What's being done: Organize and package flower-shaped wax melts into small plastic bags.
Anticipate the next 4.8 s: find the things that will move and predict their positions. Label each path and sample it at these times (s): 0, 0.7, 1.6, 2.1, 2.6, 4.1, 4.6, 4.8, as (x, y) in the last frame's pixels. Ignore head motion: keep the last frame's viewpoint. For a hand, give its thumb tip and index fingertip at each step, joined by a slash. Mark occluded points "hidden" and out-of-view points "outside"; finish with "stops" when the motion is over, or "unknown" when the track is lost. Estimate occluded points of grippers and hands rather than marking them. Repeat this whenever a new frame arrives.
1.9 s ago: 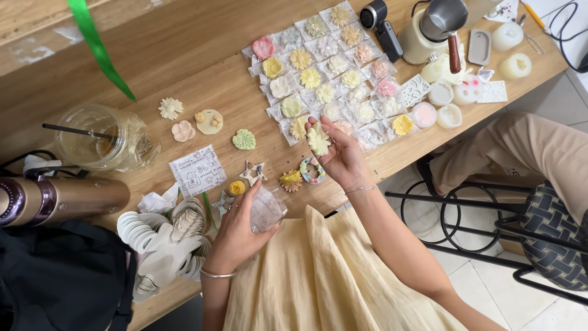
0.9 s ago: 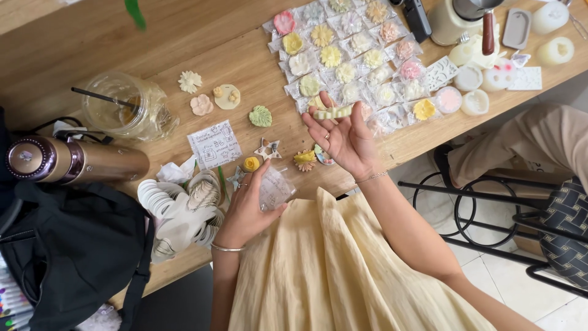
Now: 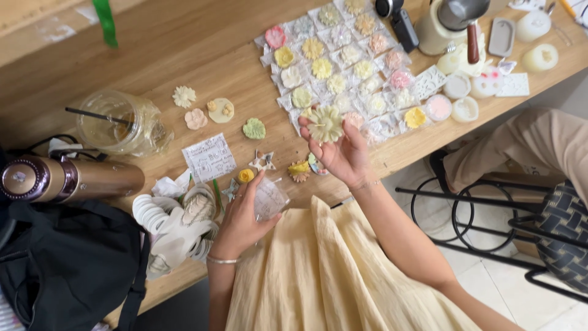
cream daisy wax melt: (325, 124) (320, 127) (327, 128) (328, 125) (339, 128) (336, 127) (344, 133) (338, 133)
right hand: (347, 123)/(315, 109) (310, 148)/(331, 93) (314, 144)/(336, 112) (358, 119)/(336, 97) (365, 121)/(322, 125) (361, 118)/(317, 117) (370, 130)/(323, 121) (357, 143)/(330, 118)

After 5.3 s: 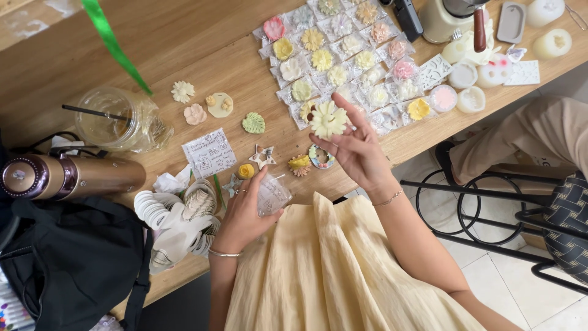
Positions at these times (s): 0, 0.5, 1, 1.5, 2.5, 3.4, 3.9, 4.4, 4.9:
cream daisy wax melt: (328, 120) (328, 137) (304, 148) (294, 165) (296, 161) (275, 171) (296, 176) (313, 175) (300, 163)
small printed plastic bag: (272, 196) (271, 175) (281, 175) (284, 176) (293, 169) (282, 166) (305, 175) (322, 171) (308, 160)
left hand: (281, 213)/(264, 165) (290, 193)/(240, 141) (302, 194)/(250, 142) (305, 193)/(258, 139) (266, 172)/(254, 152) (287, 175)/(275, 155) (309, 183)/(305, 170) (327, 180)/(323, 168) (314, 166)/(307, 151)
right hand: (334, 142)/(335, 96) (350, 131)/(338, 115) (317, 160)/(319, 138) (309, 177)/(303, 148) (314, 166)/(310, 150) (310, 182)/(303, 174) (316, 201)/(322, 200) (359, 160)/(332, 167) (342, 163)/(337, 169)

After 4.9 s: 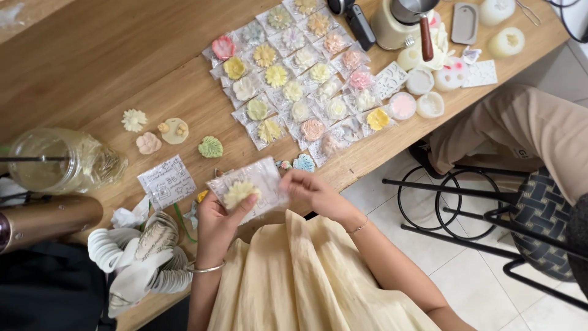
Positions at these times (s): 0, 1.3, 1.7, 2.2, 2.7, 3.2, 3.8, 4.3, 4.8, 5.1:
cream daisy wax melt: (240, 195) (257, 202) (256, 216) (253, 218) (255, 210) hidden hidden (274, 188) (275, 150) (271, 151)
small printed plastic bag: (248, 190) (256, 192) (253, 206) (245, 208) (250, 204) (251, 202) (272, 202) (272, 188) (274, 151) (270, 152)
left hand: (253, 197)/(246, 182) (242, 183)/(250, 186) (236, 219)/(206, 174) (253, 213)/(249, 195) (257, 219)/(252, 194) (243, 213)/(249, 201) (260, 211)/(264, 204) (265, 190)/(255, 181) (243, 217)/(230, 207) (240, 223)/(232, 217)
right hand: (283, 189)/(280, 195) (271, 183)/(270, 173) (270, 182)/(269, 183) (264, 192)/(262, 190) (274, 187)/(267, 185) (274, 190)/(269, 189) (292, 189)/(288, 178) (282, 185)/(287, 186) (280, 144)/(287, 151) (279, 148)/(290, 150)

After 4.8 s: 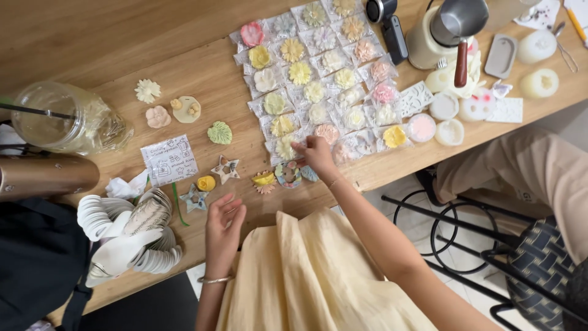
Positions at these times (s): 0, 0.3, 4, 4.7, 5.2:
small printed plastic bag: (169, 160) (169, 160) (169, 157) (198, 172) (203, 183)
left hand: (242, 209)/(231, 197) (238, 215)/(231, 206) (192, 163)/(189, 158) (202, 181)/(197, 186) (198, 195)/(209, 174)
right hand: (293, 142)/(299, 151) (291, 145)/(302, 149) outside (226, 183)/(224, 168) (216, 176)/(216, 166)

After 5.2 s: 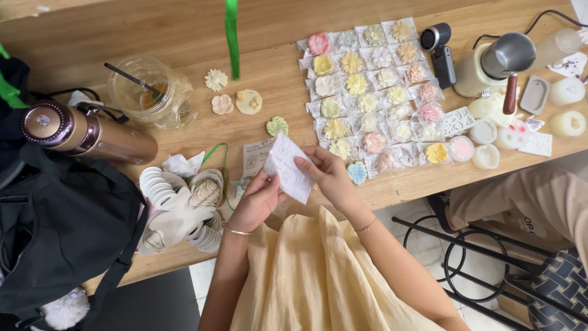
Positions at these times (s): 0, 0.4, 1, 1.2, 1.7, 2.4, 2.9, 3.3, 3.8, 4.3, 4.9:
small printed plastic bag: (291, 166) (293, 175) (305, 212) (309, 208) (309, 197) (312, 204) (269, 213) (209, 212) (169, 216) (187, 206) (258, 200)
pale pink blossom wax melt: (221, 104) (221, 104) (221, 104) (221, 104) (221, 104) (221, 104) (221, 104) (221, 104) (221, 104) (218, 132) (309, 142)
left hand: (275, 180)/(286, 162) (267, 188)/(273, 180) (304, 183)/(299, 177) (303, 175)/(301, 176) (308, 176)/(308, 167) (334, 213)/(326, 176) (272, 257)/(276, 188) (223, 239)/(211, 188) (186, 239)/(169, 192) (199, 229)/(193, 180) (265, 225)/(265, 176)
right hand: (300, 162)/(296, 154) (328, 149)/(320, 156) (317, 185)/(319, 172) (315, 194)/(319, 179) (315, 208)/(309, 191) (319, 217)/(310, 210) (276, 240)/(261, 240) (245, 129)/(250, 114) (212, 131)/(216, 95) (218, 150)/(223, 124) (337, 136)/(318, 114)

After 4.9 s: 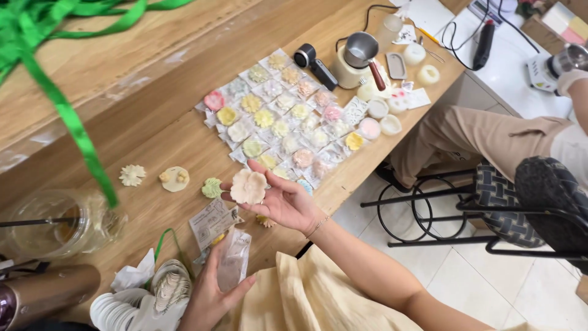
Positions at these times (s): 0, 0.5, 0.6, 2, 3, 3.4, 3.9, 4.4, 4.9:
small printed plastic bag: (233, 259) (246, 244) (245, 243) (262, 239) (249, 230) (260, 227) (274, 228) (257, 239) (265, 237)
pale pink blossom wax melt: (249, 187) (286, 167) (286, 165) (276, 156) (272, 177) (278, 176) (293, 175) (306, 175) (305, 167)
left hand: (252, 278)/(229, 234) (265, 260)/(238, 223) (265, 260)/(239, 224) (282, 255)/(256, 217) (268, 253)/(249, 196) (276, 252)/(263, 200) (289, 257)/(279, 201) (281, 269)/(261, 203) (287, 266)/(265, 207)
right hand: (269, 170)/(244, 160) (305, 164)/(277, 148) (306, 164)/(277, 148) (293, 153)/(269, 160) (280, 194)/(281, 177) (294, 188)/(295, 152) (312, 172)/(294, 156) (312, 170)/(292, 167) (322, 153)/(294, 158)

